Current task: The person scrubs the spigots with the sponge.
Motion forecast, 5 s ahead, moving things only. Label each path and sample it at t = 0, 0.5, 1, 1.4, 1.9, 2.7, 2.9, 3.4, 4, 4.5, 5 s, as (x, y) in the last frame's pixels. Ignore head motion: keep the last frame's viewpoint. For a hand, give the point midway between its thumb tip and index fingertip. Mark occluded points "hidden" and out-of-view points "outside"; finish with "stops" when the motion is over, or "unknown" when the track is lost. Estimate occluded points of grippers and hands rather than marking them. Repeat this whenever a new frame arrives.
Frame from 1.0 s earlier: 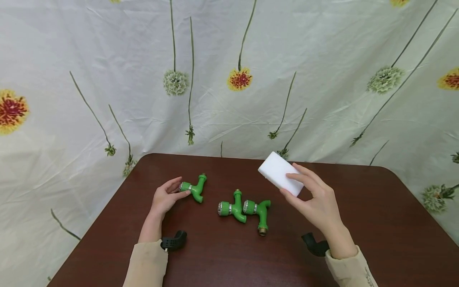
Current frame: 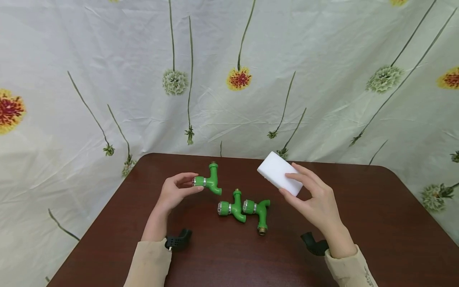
white sponge: (280, 174) (278, 175) (269, 184) (284, 171) (271, 181) (278, 179) (275, 180) (277, 175) (285, 171) stops
green spigot: (209, 181) (234, 179) (249, 190) (251, 187) (249, 191) (246, 186) (244, 189) (248, 192) (253, 197) (248, 192) (248, 190)
left hand: (191, 181) (212, 180) (229, 186) (227, 186) (227, 186) (229, 193) (233, 194) (236, 197) (241, 202) (236, 198) (236, 196)
right hand: (276, 185) (275, 186) (264, 194) (276, 180) (267, 190) (273, 190) (271, 191) (272, 187) (282, 181) (282, 181) (278, 183)

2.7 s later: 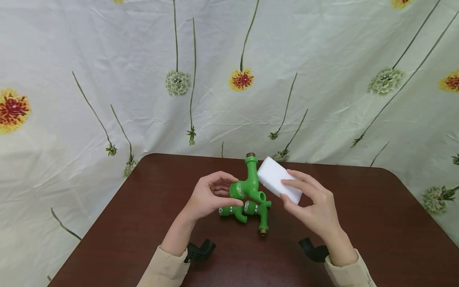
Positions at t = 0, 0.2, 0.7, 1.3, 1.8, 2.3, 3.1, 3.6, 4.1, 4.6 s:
white sponge: (280, 179) (277, 180) (280, 176) (287, 171) (288, 171) (285, 172) (282, 174) (286, 172) (280, 179) (282, 178)
green spigot: (249, 186) (246, 188) (251, 192) (256, 197) (251, 191) (251, 190) (249, 184) (254, 185) (250, 182) (251, 182)
left hand: (231, 193) (235, 194) (238, 197) (243, 202) (238, 198) (238, 196) (237, 193) (237, 191) (233, 186) (231, 186)
right hand: (275, 190) (273, 192) (275, 188) (284, 181) (284, 181) (280, 183) (278, 184) (281, 182) (278, 188) (279, 188)

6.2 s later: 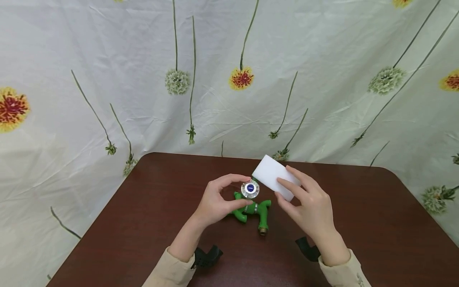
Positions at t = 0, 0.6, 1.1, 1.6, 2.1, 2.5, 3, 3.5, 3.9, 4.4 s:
white sponge: (276, 178) (281, 174) (279, 177) (278, 180) (278, 178) (277, 181) (270, 188) (276, 182) (278, 178) (275, 180)
green spigot: (251, 189) (254, 187) (249, 185) (246, 183) (244, 183) (245, 191) (242, 194) (246, 188) stops

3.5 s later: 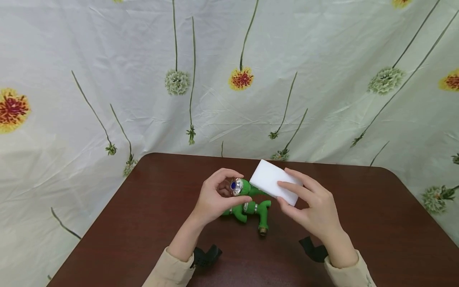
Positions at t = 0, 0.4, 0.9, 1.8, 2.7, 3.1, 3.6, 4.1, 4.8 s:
white sponge: (275, 183) (278, 178) (274, 180) (273, 180) (273, 184) (281, 177) (285, 175) (287, 173) (284, 176)
green spigot: (246, 188) (247, 186) (248, 187) (257, 194) (247, 185) (253, 183) (252, 180) (249, 178) (252, 179)
left hand: (237, 190) (236, 188) (236, 188) (235, 189) (230, 183) (229, 181) (227, 179) (223, 177) (228, 188)
right hand: (270, 192) (273, 187) (271, 187) (270, 190) (272, 193) (278, 190) (281, 187) (283, 184) (279, 186)

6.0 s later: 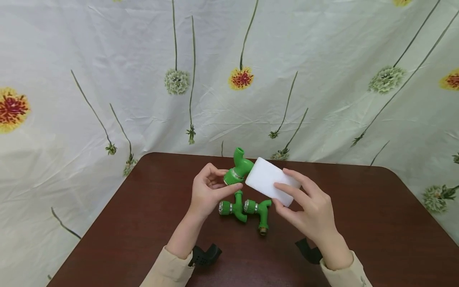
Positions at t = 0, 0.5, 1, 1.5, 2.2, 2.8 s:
white sponge: (273, 182) (293, 166) (293, 172) (292, 179) (293, 189) (291, 192)
green spigot: (240, 169) (231, 165) (219, 179) (209, 189) (208, 196) (207, 199)
left hand: (223, 182) (210, 173) (197, 178) (188, 186) (187, 190) (189, 191)
right hand: (269, 191) (289, 174) (287, 176) (285, 182) (286, 190) (285, 193)

